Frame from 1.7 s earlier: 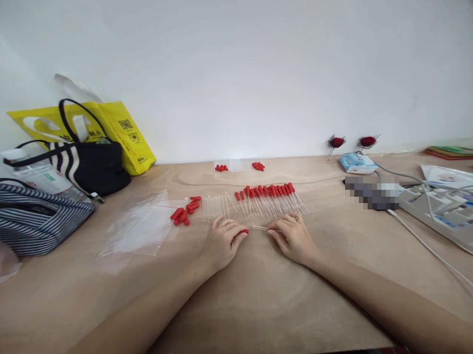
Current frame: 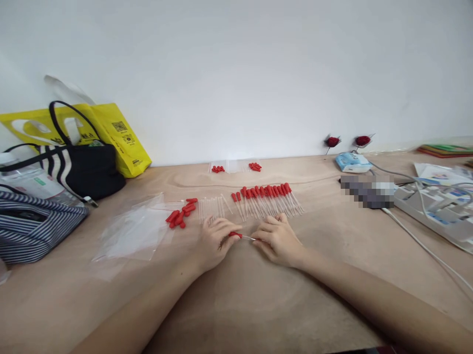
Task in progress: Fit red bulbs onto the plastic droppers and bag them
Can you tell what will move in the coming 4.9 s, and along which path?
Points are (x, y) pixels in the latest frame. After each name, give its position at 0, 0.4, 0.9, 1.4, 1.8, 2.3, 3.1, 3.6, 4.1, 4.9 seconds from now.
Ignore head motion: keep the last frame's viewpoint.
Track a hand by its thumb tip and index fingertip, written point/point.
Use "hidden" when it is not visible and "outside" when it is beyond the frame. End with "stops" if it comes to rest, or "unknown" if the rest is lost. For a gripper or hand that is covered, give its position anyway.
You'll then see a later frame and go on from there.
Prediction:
red rubber bulb: (236, 234) (240, 198) hidden hidden hidden hidden hidden hidden hidden hidden
clear dropper tube: (251, 238) (245, 208) hidden hidden hidden hidden hidden hidden hidden hidden
red rubber bulb: hidden hidden hidden (194, 212) (233, 236) (235, 236) (236, 228) (235, 238) (237, 244) (236, 202)
clear dropper tube: hidden hidden hidden (225, 201) (261, 228) (263, 236) (250, 231) (251, 237) (251, 242) (245, 215)
left hand: (236, 233)/(239, 227) (195, 220)/(189, 211) (186, 218)/(176, 217) (196, 216)/(192, 219) (233, 238)/(232, 237) (236, 237)/(239, 235) (236, 232)/(240, 230) (240, 238)/(243, 241) (242, 244)/(245, 246) (214, 219)/(210, 204)
right hand: (255, 240)/(252, 240) (243, 205)/(244, 202) (233, 202)/(235, 204) (234, 203)/(233, 203) (271, 227)/(273, 228) (270, 236)/(266, 233) (257, 238)/(252, 237) (260, 238)/(250, 239) (255, 243)/(252, 247) (248, 220)/(245, 223)

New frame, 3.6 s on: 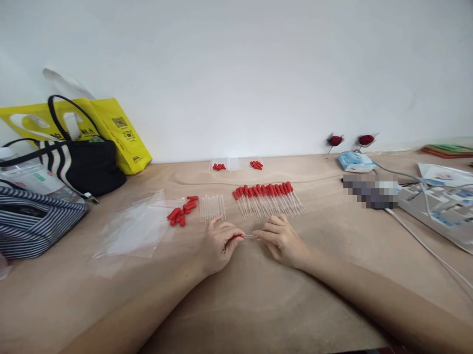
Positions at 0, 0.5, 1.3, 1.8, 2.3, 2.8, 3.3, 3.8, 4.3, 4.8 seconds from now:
red rubber bulb: (236, 237) (238, 242) (237, 200) (233, 196) hidden hidden hidden hidden hidden hidden
clear dropper tube: (253, 236) (252, 241) (246, 214) (235, 208) hidden hidden hidden hidden hidden hidden
red rubber bulb: hidden hidden hidden hidden (181, 211) (202, 207) (235, 237) (240, 232) (242, 239) (236, 230)
clear dropper tube: hidden hidden hidden hidden (222, 206) (224, 202) (259, 231) (259, 229) (262, 229) (253, 232)
left hand: (241, 237)/(244, 240) (243, 243)/(246, 245) (215, 217)/(211, 202) (186, 211)/(180, 207) (188, 206)/(188, 207) (198, 208)/(199, 210) (235, 238)/(236, 230) (237, 234)/(242, 233) (245, 242)/(248, 236) (240, 232)/(242, 231)
right hand: (262, 237)/(251, 238) (256, 242)/(253, 246) (249, 219)/(246, 221) (235, 206)/(235, 204) (224, 205)/(228, 209) (227, 208)/(232, 208) (266, 232)/(270, 230) (266, 230)/(263, 230) (268, 230)/(267, 232) (260, 237)/(254, 235)

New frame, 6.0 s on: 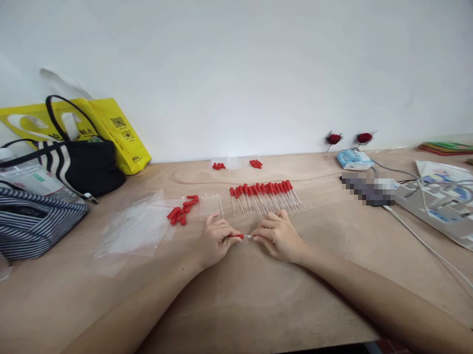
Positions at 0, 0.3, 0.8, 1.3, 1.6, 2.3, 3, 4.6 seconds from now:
red rubber bulb: (237, 237) (232, 219) (238, 193) hidden hidden hidden hidden hidden
clear dropper tube: (251, 236) (246, 225) (238, 205) hidden hidden hidden hidden hidden
red rubber bulb: hidden hidden hidden (179, 210) (180, 211) (238, 233) (238, 230) (235, 232)
clear dropper tube: hidden hidden hidden (223, 206) (219, 207) (262, 231) (254, 230) (246, 236)
left hand: (242, 236)/(240, 239) (230, 230)/(226, 209) (185, 209)/(184, 205) (186, 204)/(187, 204) (190, 203)/(190, 203) (233, 237)/(236, 235) (237, 232)/(242, 231) (237, 233)/(239, 229)
right hand: (254, 238)/(252, 239) (248, 225)/(246, 226) (237, 199)/(238, 197) (225, 202)/(227, 203) (223, 206)/(224, 209) (270, 228)/(270, 231) (260, 232)/(260, 235) (251, 241)/(247, 242)

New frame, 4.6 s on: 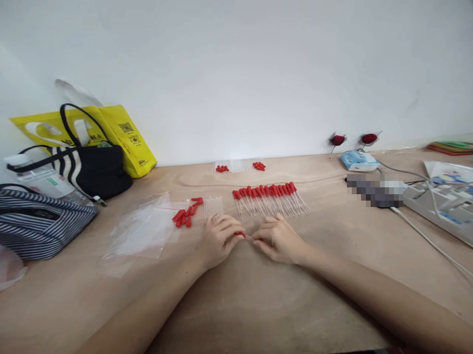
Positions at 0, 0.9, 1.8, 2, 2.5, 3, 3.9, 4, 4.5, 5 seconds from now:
red rubber bulb: (197, 200) hidden (235, 237) (237, 234) (242, 233) (238, 230) (241, 242) (240, 240) (217, 198) (229, 192)
clear dropper tube: hidden (228, 205) (257, 227) (261, 235) (258, 233) (254, 231) (255, 240) (255, 239) (233, 217) (233, 208)
right hand: (257, 243)/(252, 244) (230, 204)/(234, 205) (265, 231)/(263, 230) (272, 237)/(265, 235) (265, 235)/(263, 235) (261, 237)/(259, 239) (258, 241)/(255, 245) (258, 240)/(254, 244) (260, 239)/(254, 230) (263, 237)/(259, 230)

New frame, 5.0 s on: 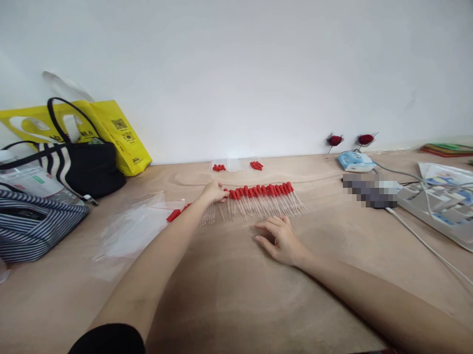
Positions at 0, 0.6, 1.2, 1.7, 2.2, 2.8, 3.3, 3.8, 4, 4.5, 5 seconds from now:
red rubber bulb: hidden hidden hidden hidden hidden (217, 226) (215, 227) (212, 229) (210, 224) (237, 225) (233, 220)
bunch of loose red bulbs: (175, 214) (182, 214) (193, 207) (194, 214) (187, 217) (203, 223) stops
bunch of clear dropper tubes: (211, 213) (211, 213) (209, 205) (210, 207) (228, 223) (228, 217) stops
left hand: (230, 194)/(223, 186) (186, 215)/(187, 204) (198, 205)/(201, 204) (202, 213)/(206, 210) (220, 232)/(225, 230) (202, 214)/(205, 211) (219, 225)/(221, 215) (216, 230)/(217, 230) (218, 226)/(218, 225) (240, 227)/(243, 223) (234, 225)/(232, 219)
right hand: (259, 239)/(255, 231) (232, 218)/(236, 220) (200, 210)/(215, 207) (205, 218)/(213, 216) (235, 242)/(240, 235) (260, 234)/(259, 231) (263, 229)/(262, 226) (260, 229)/(263, 230) (267, 222)/(267, 224) (264, 228)/(256, 226) (266, 230)/(254, 226)

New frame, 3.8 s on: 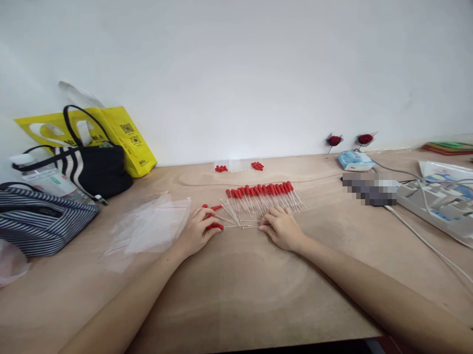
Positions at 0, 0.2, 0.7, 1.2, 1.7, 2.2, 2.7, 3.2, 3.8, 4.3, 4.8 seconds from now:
red rubber bulb: (215, 226) (213, 221) (238, 221) (234, 217) (237, 221) (235, 222) (236, 230) (237, 233) (236, 228) (262, 185) (261, 185)
clear dropper tube: (252, 226) (257, 220) (255, 220) (252, 223) (254, 220) (252, 223) (250, 230) (250, 232) (249, 228) (269, 196) hidden
left hand: (219, 227)/(219, 227) (221, 223)/(221, 222) (242, 224)/(244, 220) (236, 221)/(234, 216) (241, 227)/(233, 222) (241, 224)/(242, 218) (241, 231)/(245, 230) (242, 234)/(247, 233) (241, 230)/(246, 228) (213, 217)/(212, 213) (218, 216)/(218, 214)
right hand: (261, 226)/(264, 227) (267, 219)/(268, 221) (265, 224)/(257, 223) (266, 227)/(255, 222) (264, 227)/(254, 222) (261, 230)/(251, 224) (266, 233)/(251, 229) (256, 233)/(250, 234) (253, 233)/(250, 233) (267, 193)/(268, 193) (257, 212)/(260, 213)

